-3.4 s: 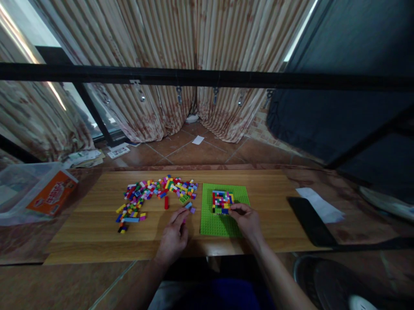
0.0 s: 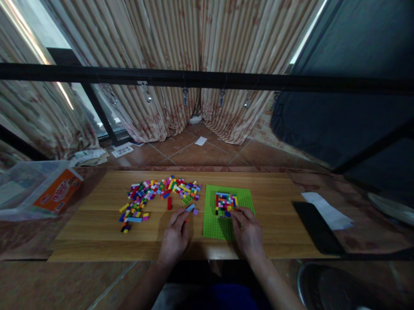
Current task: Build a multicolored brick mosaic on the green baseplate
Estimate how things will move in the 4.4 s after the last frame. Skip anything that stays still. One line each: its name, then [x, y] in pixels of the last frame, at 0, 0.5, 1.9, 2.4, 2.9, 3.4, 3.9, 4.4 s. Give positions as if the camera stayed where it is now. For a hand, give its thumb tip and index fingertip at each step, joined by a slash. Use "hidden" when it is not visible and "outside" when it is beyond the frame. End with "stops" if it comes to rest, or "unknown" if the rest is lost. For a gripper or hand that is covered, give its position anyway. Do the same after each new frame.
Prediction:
left hand: [186, 222]/[191, 211] [186, 221]/[189, 213] [184, 222]/[187, 214] [185, 221]/[188, 214] [185, 222]/[188, 214] [179, 235]/[178, 216] [178, 235]/[179, 217] [179, 231]/[181, 217]
right hand: [234, 216]/[228, 213] [234, 218]/[229, 211] [231, 212]/[227, 213] [230, 211]/[226, 212] [231, 215]/[225, 213] [233, 224]/[226, 217] [186, 225]/[181, 225] [194, 223]/[188, 224]

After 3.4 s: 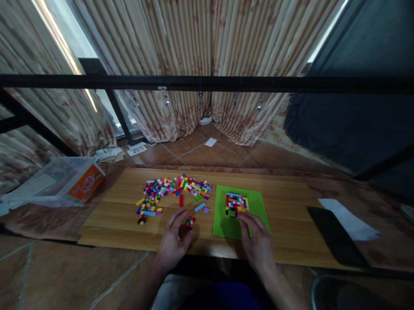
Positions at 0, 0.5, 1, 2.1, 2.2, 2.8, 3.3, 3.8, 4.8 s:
small white brick: [194, 220] [194, 220] [194, 220] [194, 220] [194, 220] [194, 220] [194, 220] [194, 220] [209, 219]
right hand: [243, 223]/[236, 216] [196, 222]/[191, 221] [204, 220]/[199, 220] [237, 211]/[232, 210] [237, 211]/[233, 211] [237, 211]/[233, 211] [239, 217]/[234, 211] [213, 225]/[204, 220] [194, 221]/[189, 224]

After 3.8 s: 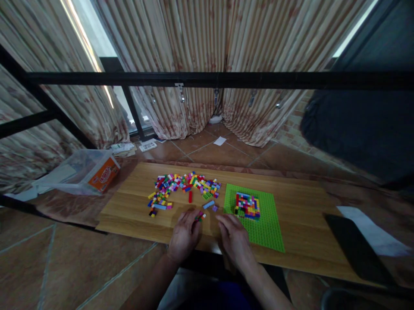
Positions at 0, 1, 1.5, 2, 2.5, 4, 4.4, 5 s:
small white brick: [204, 216] [218, 217] [226, 218] [243, 209] [243, 209] hidden hidden hidden
small red brick: hidden hidden [200, 217] [200, 217] [200, 217] [199, 216] [205, 217] [241, 209]
right hand: [222, 223]/[213, 217] [203, 218]/[198, 220] [229, 219]/[224, 218] [246, 211]/[241, 213] [246, 210]/[243, 213] [202, 221]/[197, 221] [209, 219]/[202, 216] [244, 210]/[240, 212]

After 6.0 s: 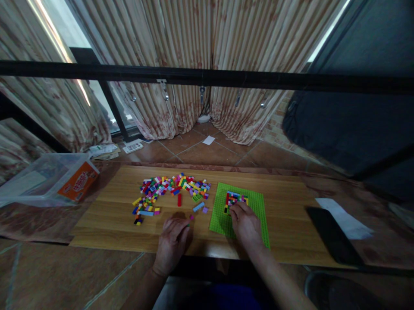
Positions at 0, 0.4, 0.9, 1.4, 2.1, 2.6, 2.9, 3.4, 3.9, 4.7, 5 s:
small magenta brick: [191, 217] [191, 217] [191, 217] [191, 217] [191, 217] [191, 217] [191, 217] hidden hidden [223, 206] [225, 203]
left hand: [188, 228]/[191, 223] [183, 226]/[188, 220] [209, 217]/[213, 215] [228, 208]/[233, 208] [223, 210]/[228, 204] [224, 215]/[232, 209] [223, 215]/[232, 209] [208, 218]/[213, 211] [191, 216]/[194, 218] [221, 207]/[225, 201] [222, 206]/[227, 199]
right hand: [233, 209]/[228, 210] [233, 215]/[227, 209] [256, 220]/[251, 213] [262, 220]/[255, 215] [259, 221]/[252, 217] stops

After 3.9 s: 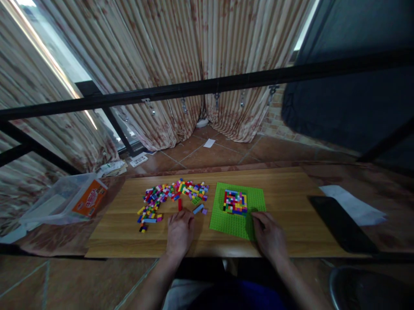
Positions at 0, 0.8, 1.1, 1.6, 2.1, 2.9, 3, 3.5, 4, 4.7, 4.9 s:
small pink brick: [186, 229] [186, 229] [186, 229] [186, 229] [186, 229] [186, 229] [186, 229] [186, 229] [202, 220] [222, 209] [224, 207]
left hand: [192, 220]/[194, 220] [220, 207]/[223, 201] [221, 206]/[225, 199] [221, 207]/[225, 196] [220, 205]/[222, 196] [224, 205]/[223, 197] [223, 204]/[222, 195] [176, 229]/[177, 223] [186, 229]/[191, 229] [220, 211]/[223, 207] [222, 209]/[225, 205]

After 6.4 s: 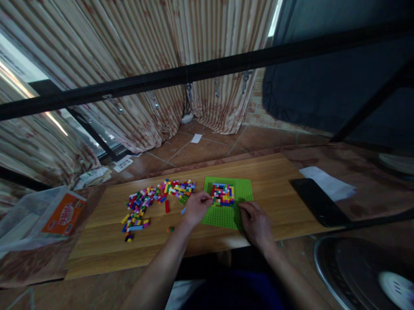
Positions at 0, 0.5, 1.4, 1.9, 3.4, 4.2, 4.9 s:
small orange brick: [168, 230] [168, 230] hidden hidden [172, 232] [196, 216] [215, 203]
left hand: [212, 201]/[213, 201] [213, 199]/[213, 201] [212, 199]/[213, 204] [213, 199]/[213, 205] [172, 237]/[175, 226] [189, 226]/[196, 223] [177, 224]/[179, 220]
right hand: [243, 209]/[237, 207] [243, 209]/[238, 207] [240, 210]/[236, 207] [241, 209]/[236, 208] [178, 230]/[174, 233] [198, 226]/[192, 223] [219, 204]/[216, 203]

